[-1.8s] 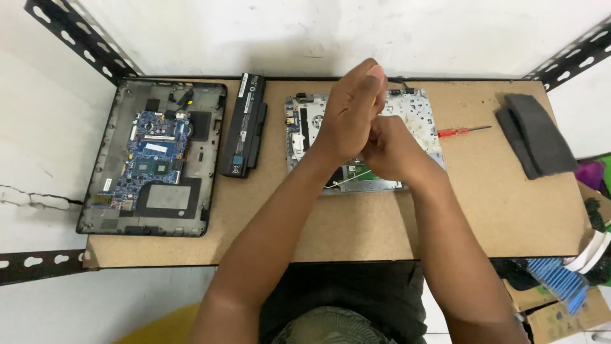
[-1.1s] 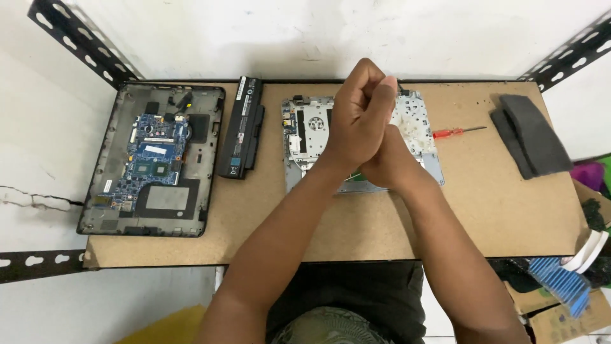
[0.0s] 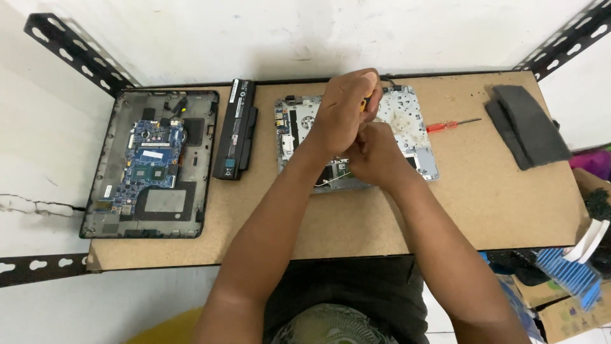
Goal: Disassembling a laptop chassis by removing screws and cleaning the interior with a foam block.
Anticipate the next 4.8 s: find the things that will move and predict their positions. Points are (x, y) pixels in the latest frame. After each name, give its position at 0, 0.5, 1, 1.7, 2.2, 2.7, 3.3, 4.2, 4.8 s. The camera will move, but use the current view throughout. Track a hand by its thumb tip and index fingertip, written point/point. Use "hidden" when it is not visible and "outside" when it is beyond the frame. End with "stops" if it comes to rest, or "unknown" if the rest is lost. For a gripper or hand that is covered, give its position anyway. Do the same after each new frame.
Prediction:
orange and black screwdriver: (364, 104) hidden hidden (345, 100) (345, 112) (333, 112) stops
small red screwdriver: (452, 124) (452, 124) (452, 124) (436, 128) (418, 92) (340, 125) (342, 120) (331, 135) (333, 138)
left hand: (366, 78)/(375, 113) (364, 76)/(378, 108) (345, 82)/(362, 116) (344, 112)/(353, 94) (341, 114)/(357, 100) (307, 124)/(320, 123) (306, 127)/(316, 127) (335, 145)/(341, 132) (317, 136)/(325, 135)
right hand: (351, 143)/(356, 159) (353, 143)/(348, 156) (346, 152)/(341, 153) (440, 134)/(434, 117) (420, 97)/(415, 93) (340, 121)/(340, 118) (350, 120)/(347, 109) (343, 129)/(335, 129) (337, 138)/(331, 140)

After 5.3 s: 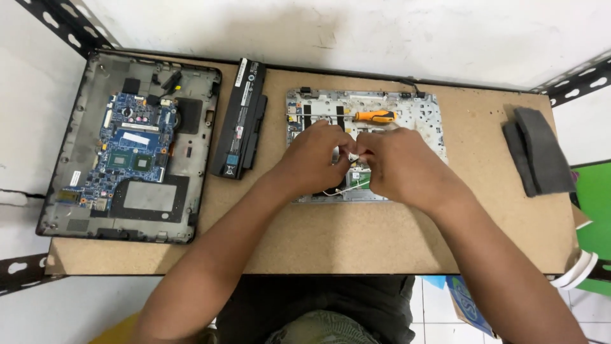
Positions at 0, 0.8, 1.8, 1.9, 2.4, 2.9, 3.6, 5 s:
left hand: (345, 159)/(347, 159) (357, 162)/(351, 167) (352, 158)/(352, 165) (352, 158)/(350, 165) (351, 156)/(345, 167) (340, 143)/(348, 145) (362, 166)/(352, 161) (353, 158)/(343, 164)
right hand: (376, 161)/(364, 165) (373, 159)/(367, 163) (362, 156)/(364, 151) (363, 156)/(364, 152) (364, 155)/(369, 151) (362, 157)/(374, 155) (361, 152)/(365, 140) (322, 106)/(337, 127)

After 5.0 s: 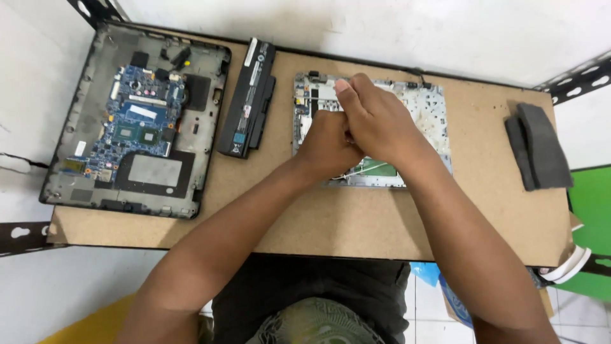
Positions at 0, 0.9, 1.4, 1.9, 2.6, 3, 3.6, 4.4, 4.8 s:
small red screwdriver: hidden hidden hidden (384, 120) (427, 139) (427, 136) (425, 137) (422, 140) (421, 139)
left hand: (361, 141)/(351, 147) (364, 138)/(351, 147) (363, 140)/(356, 149) (383, 133)/(381, 130) (398, 139)/(400, 136) (387, 135)/(387, 135) (380, 138)/(381, 136) stops
right hand: (335, 83)/(348, 108) (353, 72)/(346, 100) (355, 75)/(352, 102) (401, 97)/(385, 108) (447, 123)/(430, 126) (444, 122)/(428, 124) (440, 124)/(423, 124) (442, 122)/(431, 123) (439, 122)/(427, 125)

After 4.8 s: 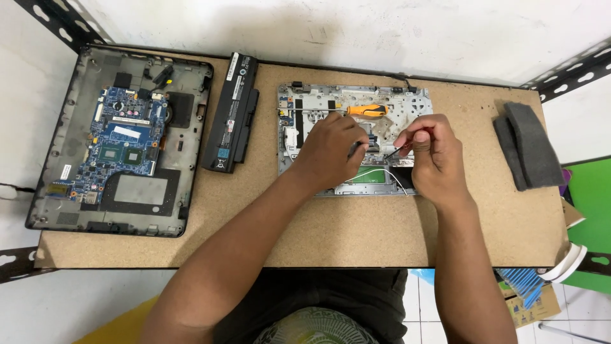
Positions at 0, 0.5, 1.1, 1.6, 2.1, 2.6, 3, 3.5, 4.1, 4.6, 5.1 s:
small red screwdriver: (405, 146) (404, 146) (406, 149) (418, 142) (417, 144) (416, 143) (411, 142) (411, 140) (409, 144) (395, 155) (398, 155)
left hand: (363, 147)/(365, 146) (364, 147)/(364, 146) (362, 147)/(363, 147) (363, 149)/(363, 149) (363, 147)/(363, 149) (364, 148)/(364, 148) (363, 148)/(364, 148) (363, 149)/(364, 148) (363, 149)/(364, 148) (365, 149)/(366, 147) (396, 162)/(394, 158)
right hand: (421, 129)/(411, 131) (423, 126)/(412, 130) (410, 137)/(399, 145) (408, 140)/(405, 141) (409, 140)/(409, 141) (405, 141)/(404, 144) (409, 135)/(413, 136) (410, 131)/(414, 125) (409, 149)/(403, 144) (409, 160)/(413, 159) (410, 157)/(412, 157)

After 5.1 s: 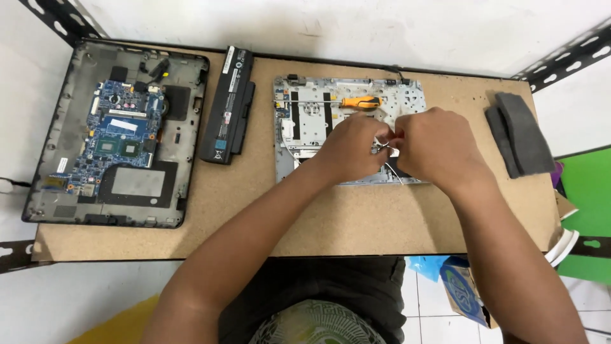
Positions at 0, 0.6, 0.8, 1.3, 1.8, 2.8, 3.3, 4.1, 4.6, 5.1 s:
orange and black screwdriver: (337, 102) (337, 102) (337, 102) (337, 102) (348, 101) (351, 83) (383, 91) (431, 87) (383, 111) (380, 118)
small red screwdriver: (392, 142) (391, 136) (391, 133) (388, 131) (460, 115) (443, 115) (446, 118) stops
left hand: (390, 151)/(389, 148) (388, 146)/(383, 147) (392, 143)/(378, 147) (385, 144)/(381, 146) (342, 116)/(344, 103) (332, 85)/(333, 87) (360, 106)/(362, 110) (340, 97)/(342, 106) (340, 98)/(337, 106) (341, 102)/(336, 111)
right hand: (404, 145)/(406, 145) (394, 131)/(390, 122) (401, 118)/(400, 128) (381, 122)/(386, 132) (480, 107)/(483, 115) (447, 118)/(455, 120) (402, 72)/(387, 79) (469, 62)/(449, 70) (401, 96)/(379, 101) (399, 103)/(374, 107)

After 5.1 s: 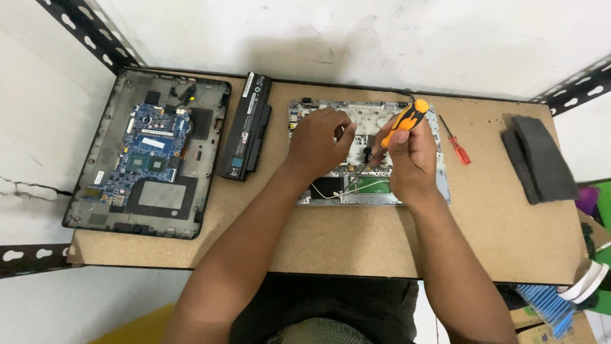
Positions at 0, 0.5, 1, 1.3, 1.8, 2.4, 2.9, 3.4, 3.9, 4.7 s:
orange and black screwdriver: (387, 142) (380, 145) (381, 134) (383, 138) (386, 143) (389, 149) (378, 152) (374, 152) (351, 159) (374, 137)
left hand: (352, 125)/(348, 133) (353, 126)/(352, 132) (388, 112)/(398, 106) (404, 116)/(419, 110) (407, 126)/(426, 129) (406, 118)/(426, 135) (405, 120)/(424, 140) (396, 123)/(421, 145) (385, 122)/(391, 144) (375, 138)/(394, 158)
right hand: (404, 129)/(382, 132) (397, 140)/(378, 140) (374, 148)/(357, 151) (378, 146)/(363, 156) (385, 158)/(370, 162) (380, 158)/(366, 160) (380, 153)/(369, 148) (374, 154)/(372, 150) (414, 136)/(413, 117) (405, 118)/(371, 120)

